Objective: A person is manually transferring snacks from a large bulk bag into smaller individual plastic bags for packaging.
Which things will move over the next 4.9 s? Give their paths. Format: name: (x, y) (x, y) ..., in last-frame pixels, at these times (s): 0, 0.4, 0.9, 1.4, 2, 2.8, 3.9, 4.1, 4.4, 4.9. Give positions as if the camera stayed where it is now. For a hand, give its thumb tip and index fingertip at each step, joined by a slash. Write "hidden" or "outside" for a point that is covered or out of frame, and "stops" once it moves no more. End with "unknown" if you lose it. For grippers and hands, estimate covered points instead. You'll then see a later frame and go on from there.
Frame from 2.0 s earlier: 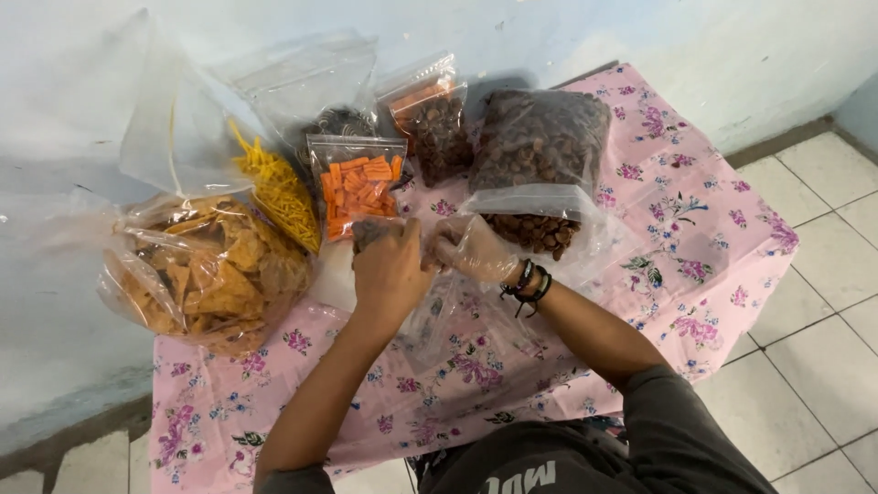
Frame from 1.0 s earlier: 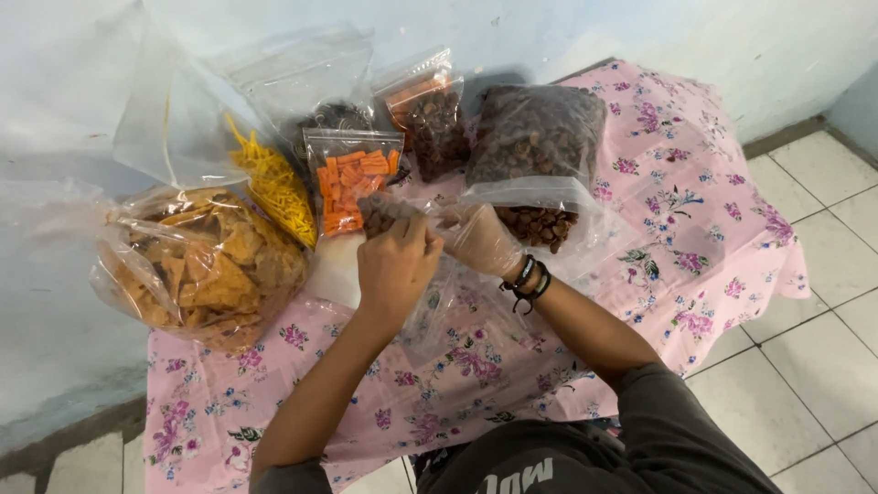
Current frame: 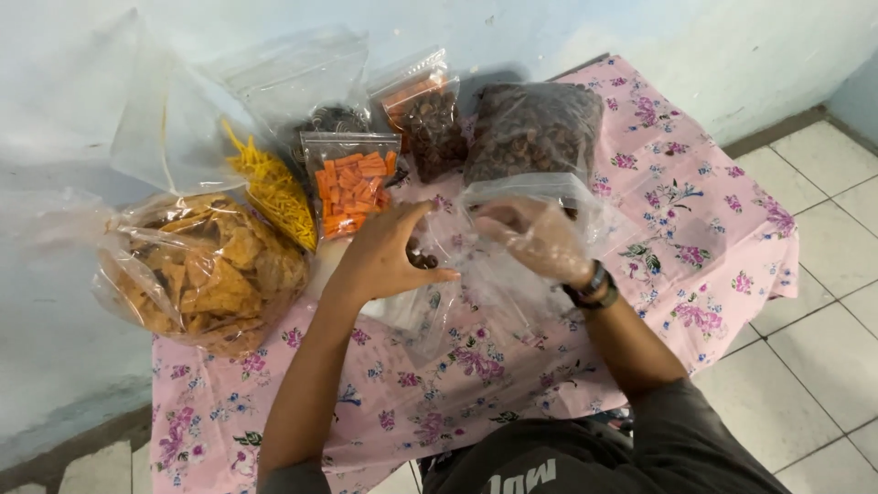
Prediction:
small clear zip bag of brown snacks: (423, 257) (453, 273) (454, 268) (454, 264) (459, 259) (452, 262) (453, 253) (440, 247) stops
left hand: (450, 283)/(435, 208) (486, 302)/(469, 239) (485, 291)/(469, 241) (483, 289)/(465, 244) (483, 283)/(465, 243) (482, 292)/(464, 242) (485, 284)/(461, 215) (472, 278)/(449, 208) (466, 284)/(455, 220) (467, 280)/(457, 221)
right hand: (469, 227)/(476, 216) (520, 225)/(542, 221) (493, 232)/(504, 216) (495, 206)/(500, 202) (465, 244)/(470, 230) (467, 250)/(463, 235) (471, 222)/(484, 229) (496, 225)/(503, 218) (490, 241)/(477, 215) (479, 229)/(490, 216)

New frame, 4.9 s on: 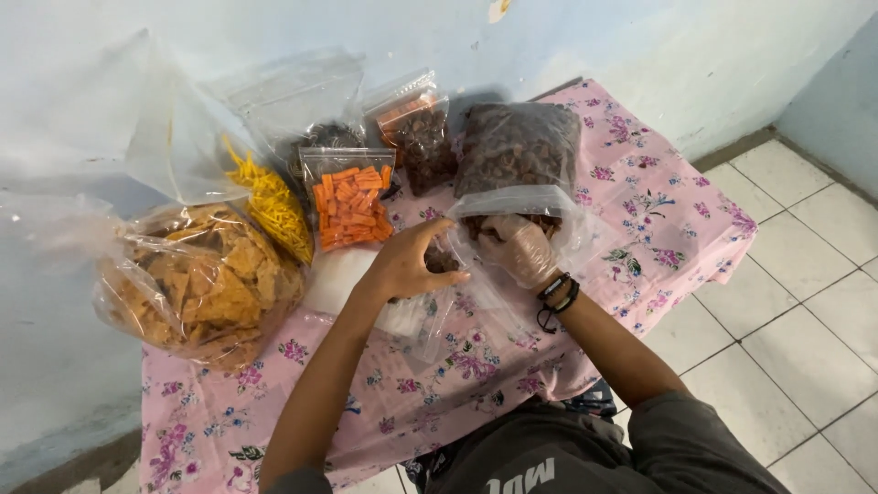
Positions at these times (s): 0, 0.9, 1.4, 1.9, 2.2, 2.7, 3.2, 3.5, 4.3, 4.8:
small clear zip bag of brown snacks: (439, 257) (450, 249) (463, 252) (465, 247) (466, 248) (467, 250) (464, 251) (464, 249) (426, 243) (415, 231)
left hand: (464, 282)/(452, 227) (477, 264)/(454, 218) (485, 268)/(463, 221) (487, 263)/(462, 219) (486, 264)/(463, 219) (488, 266)/(466, 219) (491, 268)/(469, 221) (488, 265)/(466, 220) (406, 238)/(441, 177) (430, 229)/(433, 183)
right hand: (471, 237)/(480, 224) (480, 215)/(485, 211) (487, 223)/(489, 217) (483, 226)/(480, 214) (478, 239)/(479, 212) (473, 233)/(475, 217) (487, 214)/(492, 205) (472, 231)/(478, 212) (471, 241)/(469, 227) (485, 234)/(499, 212)

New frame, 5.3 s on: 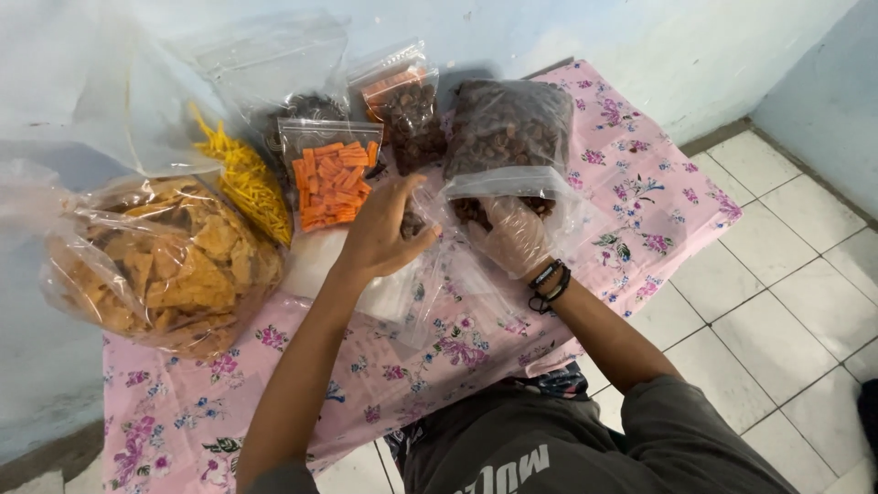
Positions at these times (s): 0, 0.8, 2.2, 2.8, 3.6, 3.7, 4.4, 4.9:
small clear zip bag of brown snacks: (413, 220) (431, 236) (436, 237) (430, 232) (433, 230) (433, 231) stops
left hand: (436, 235)/(424, 183) (452, 253)/(449, 203) (453, 255)/(449, 205) (450, 246)/(442, 198) (453, 246)/(445, 198) stops
right hand: (471, 227)/(480, 193) (465, 220)/(463, 208) (454, 242)/(449, 233) (484, 213)/(474, 213) (466, 228)/(465, 215) (469, 226)/(467, 207) (463, 226)/(469, 208) (455, 225)/(456, 210)

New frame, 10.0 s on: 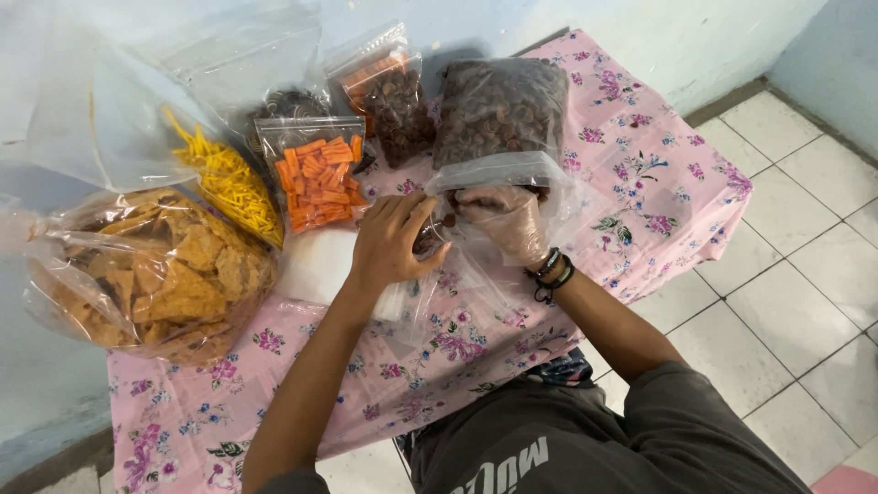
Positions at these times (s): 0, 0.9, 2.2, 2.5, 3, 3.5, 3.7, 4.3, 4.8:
small clear zip bag of brown snacks: (429, 237) (431, 242) (423, 226) (436, 243) (440, 287) (431, 262) (428, 264) (438, 253) (459, 263)
left hand: (446, 244)/(434, 201) (449, 250)/(442, 207) (457, 245)/(422, 183) (450, 263)/(431, 205) (436, 259)/(442, 220) (452, 275)/(447, 207) (453, 274)/(423, 178) (465, 286)/(430, 197) (492, 302)/(463, 220)
right hand: (457, 209)/(459, 200) (438, 234)/(438, 217) (458, 214)/(447, 166) (448, 226)/(415, 198) (463, 296)/(426, 262) (436, 244)/(424, 212) (449, 257)/(446, 218) (447, 238)/(468, 221) (462, 244)/(483, 228)

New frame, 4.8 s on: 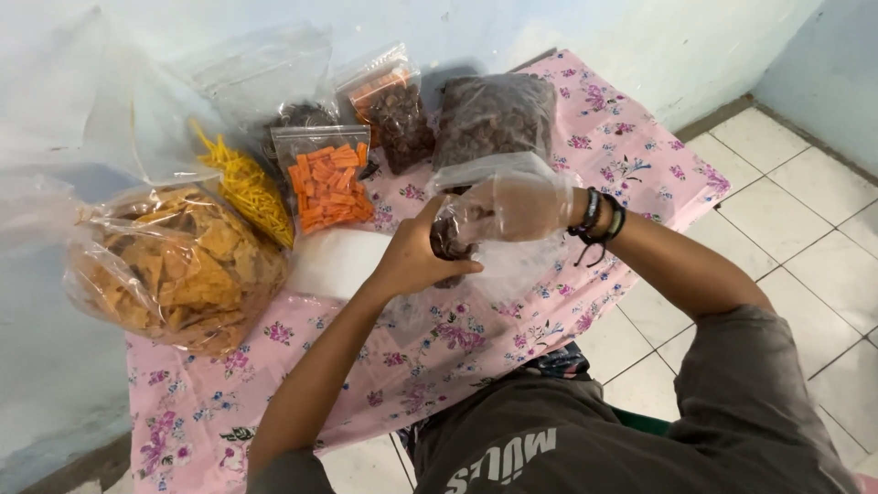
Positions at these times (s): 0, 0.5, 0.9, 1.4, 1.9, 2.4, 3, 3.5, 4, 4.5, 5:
small clear zip bag of brown snacks: (451, 240) (462, 236) (454, 235) (439, 219) (401, 195) (404, 200) (402, 195) (402, 198) (390, 188) stops
left hand: (482, 275)/(455, 204) (491, 259)/(464, 213) (483, 246)/(463, 204) (464, 232)/(433, 177) (415, 188)/(391, 157) (419, 186)/(407, 168) (411, 176)/(396, 168) (400, 179)/(384, 170) (415, 193)/(375, 162) (418, 197)/(383, 169) (424, 196)/(384, 164)
right hand: (453, 221)/(472, 208) (451, 217)/(474, 214) (438, 215)/(447, 207) (452, 170)/(454, 166) (474, 214)/(481, 205) (466, 222)/(473, 213) (466, 205)/(472, 196) (454, 200)/(471, 201) (456, 215)/(461, 202) (464, 209)/(465, 197) (463, 216)/(469, 197)

